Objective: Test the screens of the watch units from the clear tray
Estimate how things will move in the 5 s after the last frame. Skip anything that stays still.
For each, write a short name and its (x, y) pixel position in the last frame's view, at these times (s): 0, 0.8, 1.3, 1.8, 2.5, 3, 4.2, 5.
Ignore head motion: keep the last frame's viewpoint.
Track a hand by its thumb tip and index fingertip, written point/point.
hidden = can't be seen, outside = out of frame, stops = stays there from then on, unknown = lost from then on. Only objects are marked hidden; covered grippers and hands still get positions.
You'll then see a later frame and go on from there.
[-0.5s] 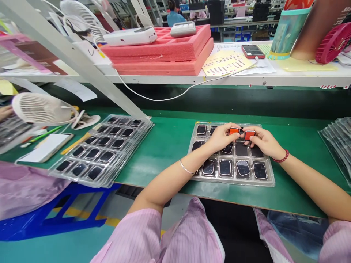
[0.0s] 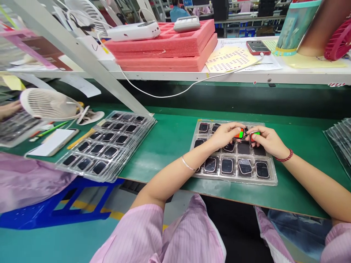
square smartwatch unit: (255, 137) (254, 137) (254, 135) (252, 135) (251, 134) (252, 134) (251, 133) (256, 126)
left hand: (241, 129)/(245, 129) (241, 132)/(245, 129) (238, 137)/(245, 128) (239, 135)/(244, 124) (237, 136)/(245, 123) (236, 136)/(244, 123) (236, 138)/(242, 123) (240, 132)/(241, 124)
right hand: (248, 136)/(246, 135) (248, 137)/(246, 136) (249, 140)/(246, 132) (249, 139)/(246, 130) (251, 139)/(244, 128) (251, 141)/(244, 129) (249, 141)/(245, 125) (255, 129)/(252, 122)

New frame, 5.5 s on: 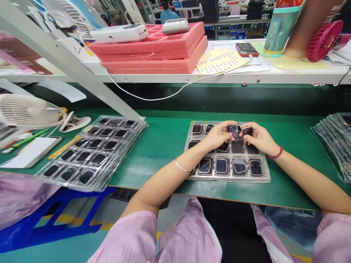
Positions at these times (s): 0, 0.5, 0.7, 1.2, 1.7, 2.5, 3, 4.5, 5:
square smartwatch unit: (233, 130) (234, 131) (233, 131) (234, 131) (232, 134) (233, 132) hidden (230, 125) (225, 129)
square smartwatch unit: (247, 132) (248, 133) (247, 133) (248, 133) (247, 134) (248, 134) (247, 133) (245, 130) (270, 129)
right hand: (243, 138)/(242, 129) (243, 138)/(242, 131) (243, 139)/(242, 131) (244, 139)/(242, 131) (244, 137)/(241, 132) (244, 140)/(241, 133) (244, 135)/(241, 129) (243, 132)/(238, 125) (272, 142)/(258, 121)

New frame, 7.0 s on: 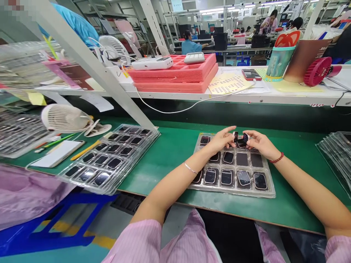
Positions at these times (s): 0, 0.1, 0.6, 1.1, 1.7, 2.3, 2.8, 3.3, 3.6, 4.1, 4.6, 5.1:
square smartwatch unit: (236, 137) (235, 139) (237, 138) (236, 140) (234, 137) (244, 159) stops
square smartwatch unit: (245, 138) (245, 140) (245, 140) (244, 141) (247, 140) (260, 155) (255, 163) stops
square smartwatch unit: (197, 178) (197, 178) (197, 178) (197, 178) (197, 178) (197, 178) (194, 178) (226, 139) (226, 140) (225, 135) (225, 138) (222, 140)
square smartwatch unit: (210, 176) (210, 176) (210, 176) (210, 176) (210, 176) (210, 176) (210, 177) (240, 141) (238, 142) (238, 136) (235, 138) (237, 141)
left hand: (237, 137)/(237, 127) (238, 138)/(237, 128) (239, 139)/(238, 131) (239, 140)/(238, 133) (237, 141)/(238, 132) (239, 153)/(241, 146) (198, 181)/(197, 175) (229, 134)/(232, 133) (230, 143)/(232, 137) (223, 134)/(228, 128) (226, 140)/(230, 135) (225, 138)/(228, 137)
right hand: (246, 143)/(243, 134) (245, 144)/(244, 135) (244, 145)/(242, 137) (244, 145)/(242, 137) (246, 144)/(243, 135) (262, 154)/(259, 149) (212, 178)/(217, 175) (237, 136)/(238, 136) (234, 142)/(235, 138) (240, 136)/(237, 129) (236, 140)/(232, 134) (237, 139)/(233, 137)

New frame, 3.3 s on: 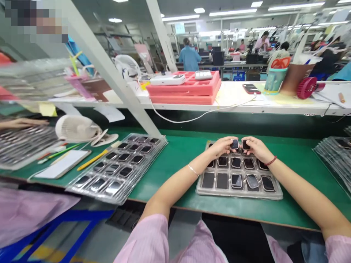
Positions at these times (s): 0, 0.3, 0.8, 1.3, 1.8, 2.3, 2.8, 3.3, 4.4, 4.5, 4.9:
left hand: (236, 139)/(238, 139) (237, 147)/(237, 142) (230, 139)/(233, 134) (233, 145)/(236, 140) (233, 142)/(234, 142) (234, 148)/(235, 145) (235, 149)/(236, 146) (236, 146)/(239, 144) (230, 150)/(235, 141) (232, 151)/(235, 143) (234, 151)/(234, 138)
right hand: (244, 140)/(243, 140) (241, 146)/(240, 143) (246, 140)/(242, 135) (243, 144)/(238, 139) (244, 143)/(239, 142) (241, 146)/(239, 145) (241, 147)/(238, 148) (243, 145)/(241, 145) (242, 150)/(240, 144) stops

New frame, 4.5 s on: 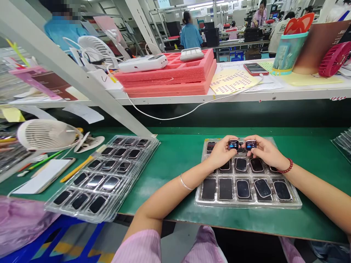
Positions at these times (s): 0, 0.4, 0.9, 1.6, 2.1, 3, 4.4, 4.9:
right hand: (248, 151)/(244, 142) (248, 152)/(243, 142) (251, 142)/(245, 143) (248, 146)/(243, 144) (248, 147)/(244, 146) (248, 150)/(242, 142) stops

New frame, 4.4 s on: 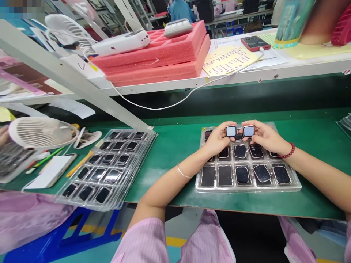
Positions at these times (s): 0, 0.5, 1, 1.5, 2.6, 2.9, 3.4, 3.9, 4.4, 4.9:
square smartwatch unit: (248, 131) (248, 135) (249, 134) (250, 136) (250, 135) (251, 135) (256, 136) (249, 132) (252, 132) (250, 135)
left hand: (230, 143)/(236, 126) (233, 139)/(236, 126) (234, 140)/(237, 128) (238, 137)/(237, 133) (237, 139)/(237, 132) (236, 140)/(237, 131) (237, 138)/(238, 132) (234, 132)/(237, 129) (237, 140)/(238, 131) (238, 135)/(236, 137)
right hand: (249, 140)/(241, 126) (247, 139)/(241, 130) (247, 139)/(241, 131) (247, 137)/(242, 133) (247, 140)/(242, 132) (247, 141)/(243, 135) (248, 136)/(248, 137) (250, 133)/(242, 125) (248, 140)/(243, 129) (249, 142)/(243, 134)

